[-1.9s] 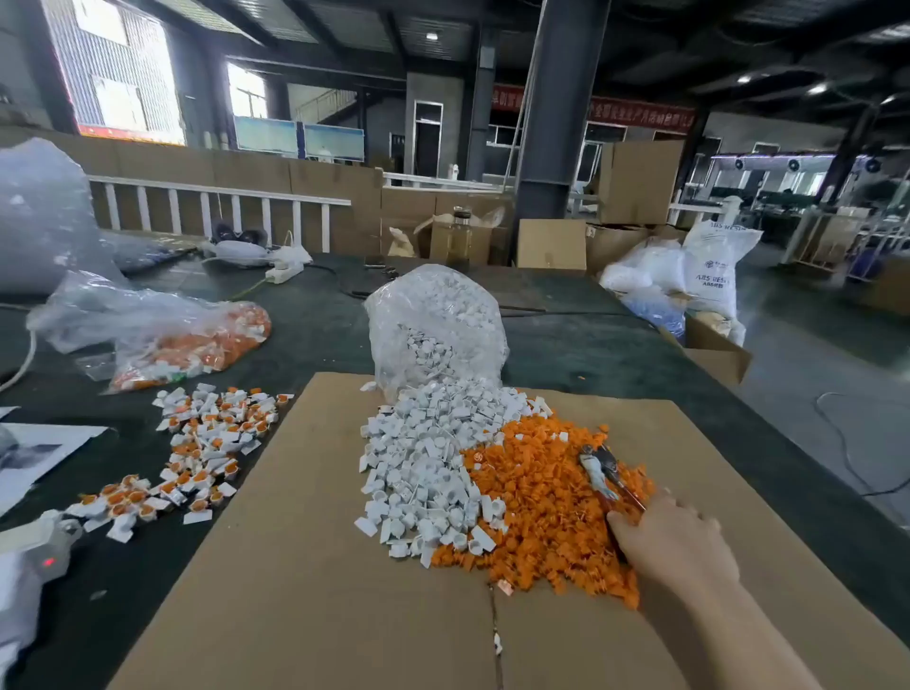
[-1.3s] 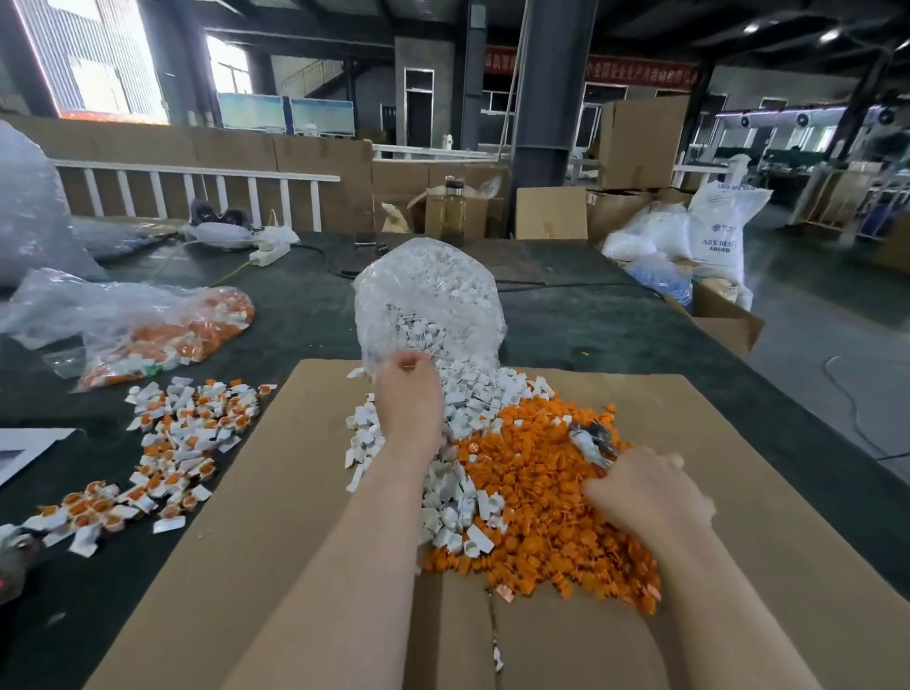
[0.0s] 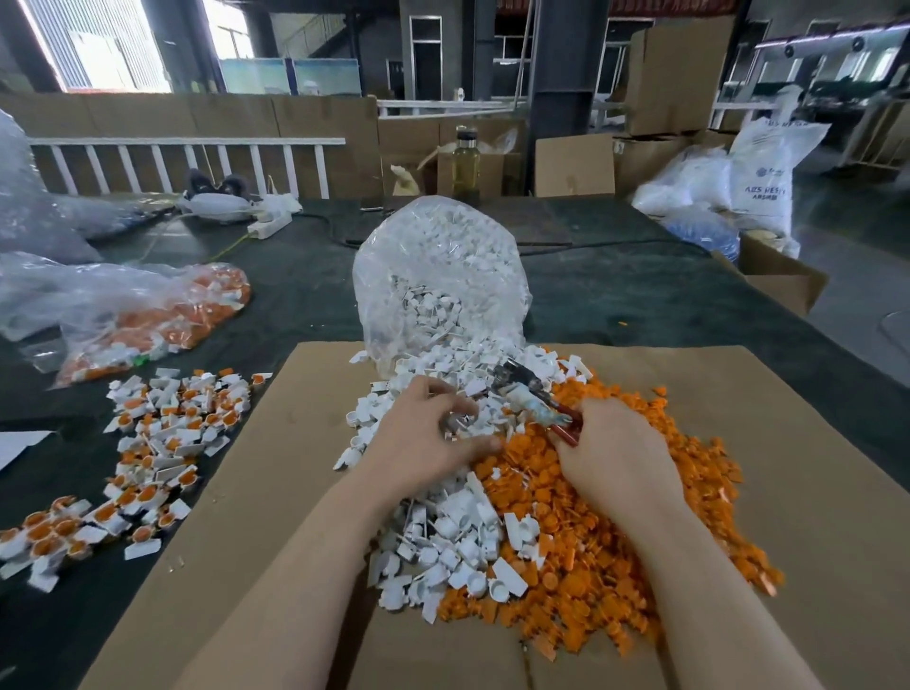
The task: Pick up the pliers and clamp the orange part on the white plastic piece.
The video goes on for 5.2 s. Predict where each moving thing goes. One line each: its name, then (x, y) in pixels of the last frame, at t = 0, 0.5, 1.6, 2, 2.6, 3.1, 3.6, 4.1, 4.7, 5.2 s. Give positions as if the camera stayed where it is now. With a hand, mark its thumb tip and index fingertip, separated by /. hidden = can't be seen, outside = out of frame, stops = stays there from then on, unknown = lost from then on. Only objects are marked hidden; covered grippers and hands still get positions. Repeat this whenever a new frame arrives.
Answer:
pliers with taped red handles: (537, 403) (552, 360) (539, 344) (541, 342) (537, 347) (548, 341) (541, 345) (542, 346) (567, 349) (544, 346)
small white plastic piece: hidden hidden (493, 381) (503, 382) (514, 381) (513, 382) (510, 380) (510, 376) (490, 370) (510, 380)
small orange plastic part: hidden hidden (525, 380) (524, 381) (527, 383) (527, 385) (526, 383) (524, 378) (504, 372) (522, 382)
left hand: (503, 439)/(480, 412) (499, 427)/(491, 421) (501, 389)/(502, 376) (517, 397)/(503, 382) (529, 387)/(522, 378) (522, 394)/(517, 380) (522, 378)/(514, 379) (517, 374)/(514, 374) (498, 371)/(492, 369) (518, 381)/(511, 380)
right hand: (548, 422)/(570, 428) (552, 395)/(565, 377) (525, 386)/(531, 361) (528, 384)/(530, 363) (530, 392)/(530, 370) (526, 391)/(531, 373) (529, 390)/(530, 379) (526, 382)/(531, 394) (542, 388)/(545, 402) (522, 383)/(533, 390)

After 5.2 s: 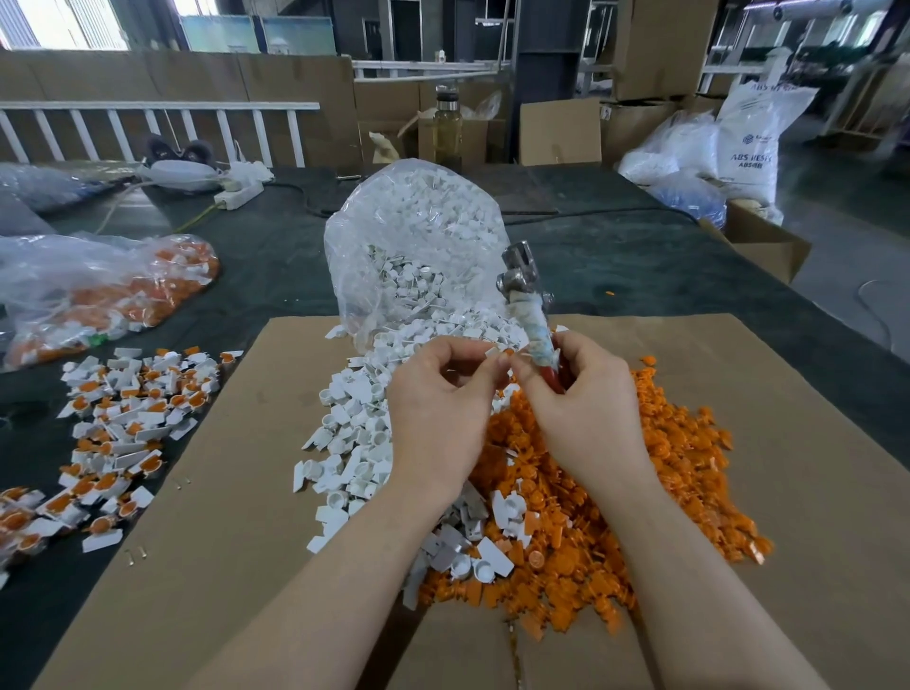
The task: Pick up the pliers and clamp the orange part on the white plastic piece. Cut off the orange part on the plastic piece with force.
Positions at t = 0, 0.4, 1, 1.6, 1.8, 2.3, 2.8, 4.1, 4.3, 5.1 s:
pliers with taped red handles: (530, 314) (540, 314) (535, 320) (538, 311) (532, 315) (513, 357) (515, 360) (501, 362) (512, 363) (529, 373)
small white plastic piece: (495, 351) (497, 351) (473, 341) (497, 351) (494, 349) (450, 323) (447, 324) (436, 320) (375, 325) (211, 390)
small orange plastic part: (508, 353) (510, 354) (489, 341) (510, 352) (507, 352) (465, 322) (462, 322) (450, 318) (391, 338) (221, 396)
left hand: (503, 353)/(496, 351) (505, 352)/(499, 350) (482, 341)/(476, 338) (507, 349)/(498, 348) (499, 352)/(495, 350) (461, 325)/(456, 326) (457, 326)/(454, 324) (455, 323)/(449, 320) (388, 325)/(383, 320) (434, 387)/(428, 382)
right hand: (507, 355)/(519, 362) (516, 349)/(523, 372) (513, 365)/(532, 390) (514, 348)/(521, 367) (509, 354)/(515, 369) (498, 404)/(503, 394) (499, 416)/(500, 393) (508, 405)/(494, 398) (511, 393)/(513, 361) (543, 399)/(551, 380)

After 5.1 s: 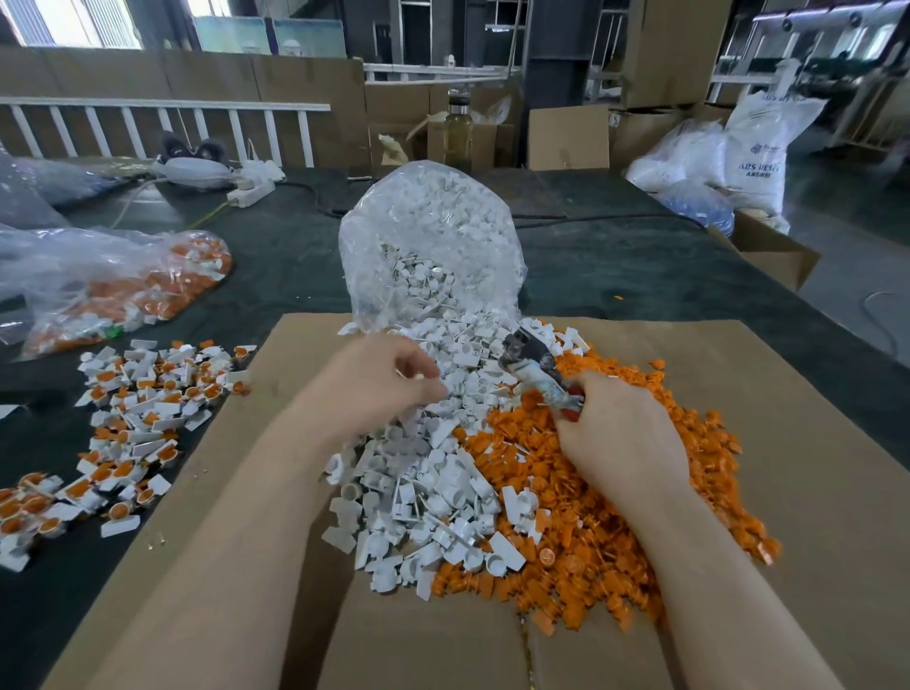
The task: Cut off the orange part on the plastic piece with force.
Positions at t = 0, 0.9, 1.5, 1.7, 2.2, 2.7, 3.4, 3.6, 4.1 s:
pliers with taped red handles: (540, 373) (547, 369) (556, 343) (556, 335) (562, 326) (559, 328) (571, 324) stops
small white plastic piece: hidden hidden (489, 369) (509, 369) (524, 367) (520, 365) (521, 353) stops
left hand: (448, 384)/(442, 379) (486, 367)/(472, 378) (500, 380)/(505, 366) (521, 376)/(518, 372) (537, 377)/(529, 378) (534, 375)/(525, 376) (533, 363)/(528, 362) (536, 362)/(536, 359) (536, 360)/(529, 353)
right hand: (554, 399)/(562, 381) (566, 394)/(578, 399) (550, 372)/(567, 348) (549, 371)/(547, 360) (540, 355)/(544, 361) (545, 357)/(551, 372) (543, 357)/(555, 352) stops

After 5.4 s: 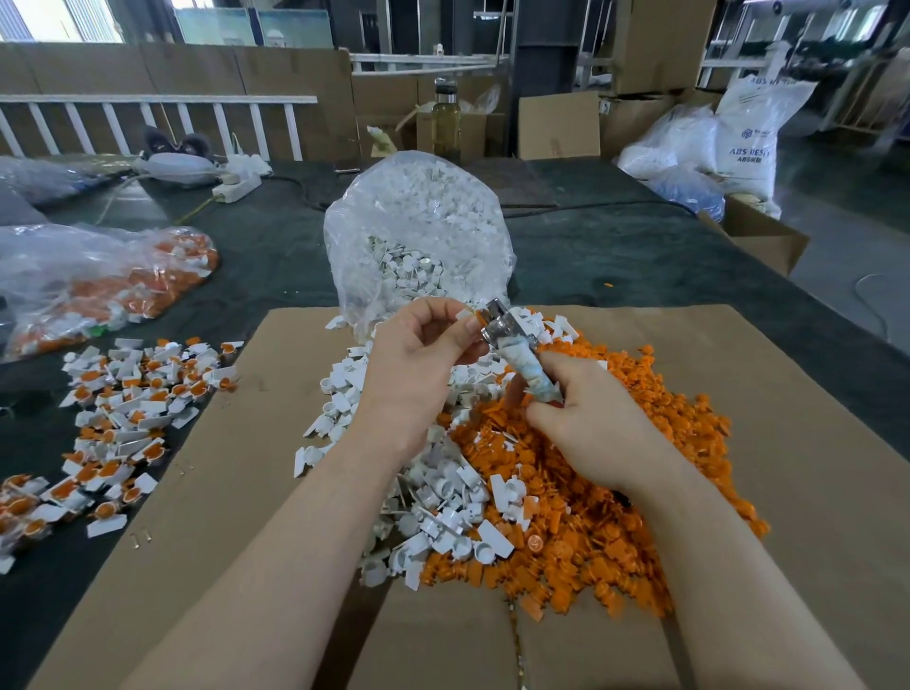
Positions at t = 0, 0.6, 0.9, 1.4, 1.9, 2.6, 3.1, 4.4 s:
pliers with taped red handles: (520, 356) (511, 357) (536, 345) (522, 354) (490, 346) (530, 368) (532, 354) (560, 296)
small white plastic piece: (466, 319) (446, 311) (265, 351) hidden hidden hidden hidden hidden
small orange plastic part: (469, 313) (463, 314) (271, 358) hidden hidden hidden hidden hidden
left hand: (471, 322)/(475, 321) (454, 317)/(449, 315) (260, 349)/(259, 342) (472, 303)/(461, 336) (501, 310)/(501, 340) (425, 367)/(441, 350) (475, 351)/(463, 353) (516, 355)/(507, 341)
right hand: (522, 403)/(518, 404) (513, 398)/(511, 396) (537, 380)/(540, 370) (528, 388)/(542, 369) (516, 392)/(519, 327) (559, 396)/(565, 402) (541, 377)/(566, 386) (535, 333)/(542, 328)

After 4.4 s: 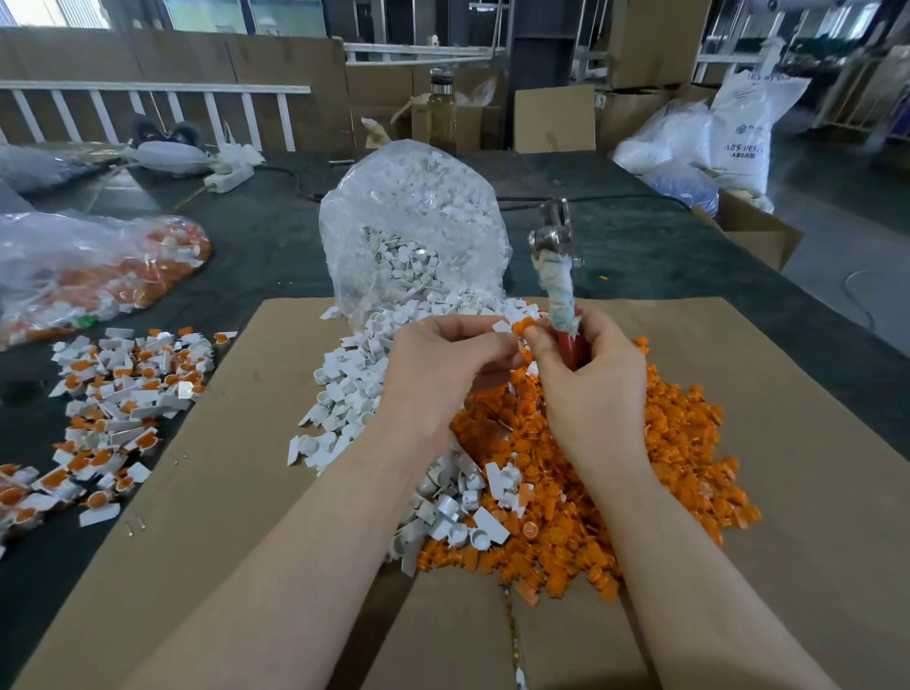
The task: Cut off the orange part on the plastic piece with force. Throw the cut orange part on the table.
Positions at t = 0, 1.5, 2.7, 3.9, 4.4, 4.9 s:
pliers with taped red handles: (557, 285) (526, 321) (503, 339) (532, 368) (535, 360) (536, 368)
small white plastic piece: (502, 327) (455, 299) (447, 298) (225, 373) stops
small orange plastic part: (522, 327) (472, 299) (462, 300) (238, 375) stops
left hand: (513, 343)/(504, 329) (465, 302)/(463, 292) (457, 308)/(456, 297) (423, 370)/(447, 352) (426, 384)/(439, 358) (437, 369)/(447, 367)
right hand: (532, 321)/(538, 317) (522, 386)/(525, 373) (513, 387)/(503, 390) (554, 393)/(568, 387) (555, 389)/(570, 383) (558, 400)/(578, 397)

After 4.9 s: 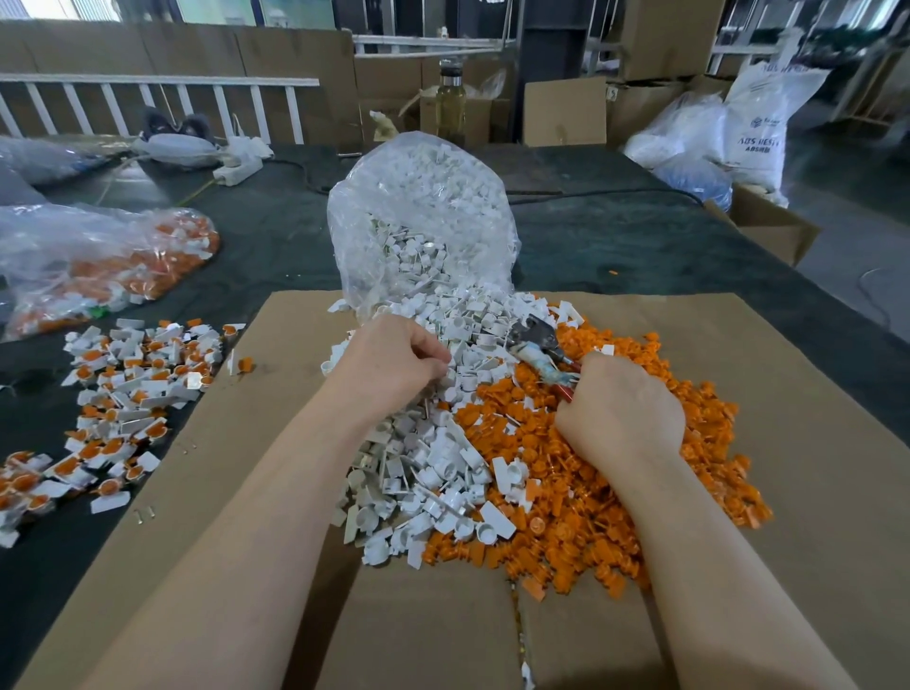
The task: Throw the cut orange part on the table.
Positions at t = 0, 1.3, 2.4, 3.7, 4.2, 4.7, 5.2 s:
pliers with taped red handles: (543, 361) (513, 362) (545, 299) (549, 295) (563, 292) (529, 323) (547, 290)
small white plastic piece: hidden (453, 364) (507, 336) (516, 339) (488, 316) (468, 299) (507, 329)
small orange plastic part: hidden hidden (527, 343) (530, 342) (506, 319) (485, 299) (523, 331)
left hand: (443, 361)/(454, 359) (455, 379)/(470, 354) (513, 342)/(509, 344) (522, 343)/(526, 343) (502, 319)/(491, 319) (482, 306)/(476, 304) (519, 332)/(512, 333)
right hand: (565, 394)/(586, 391) (523, 387)/(532, 385) (532, 339)/(539, 344) (530, 343)/(539, 358) (535, 364)/(531, 347) (522, 382)/(527, 378) (519, 330)/(535, 338)

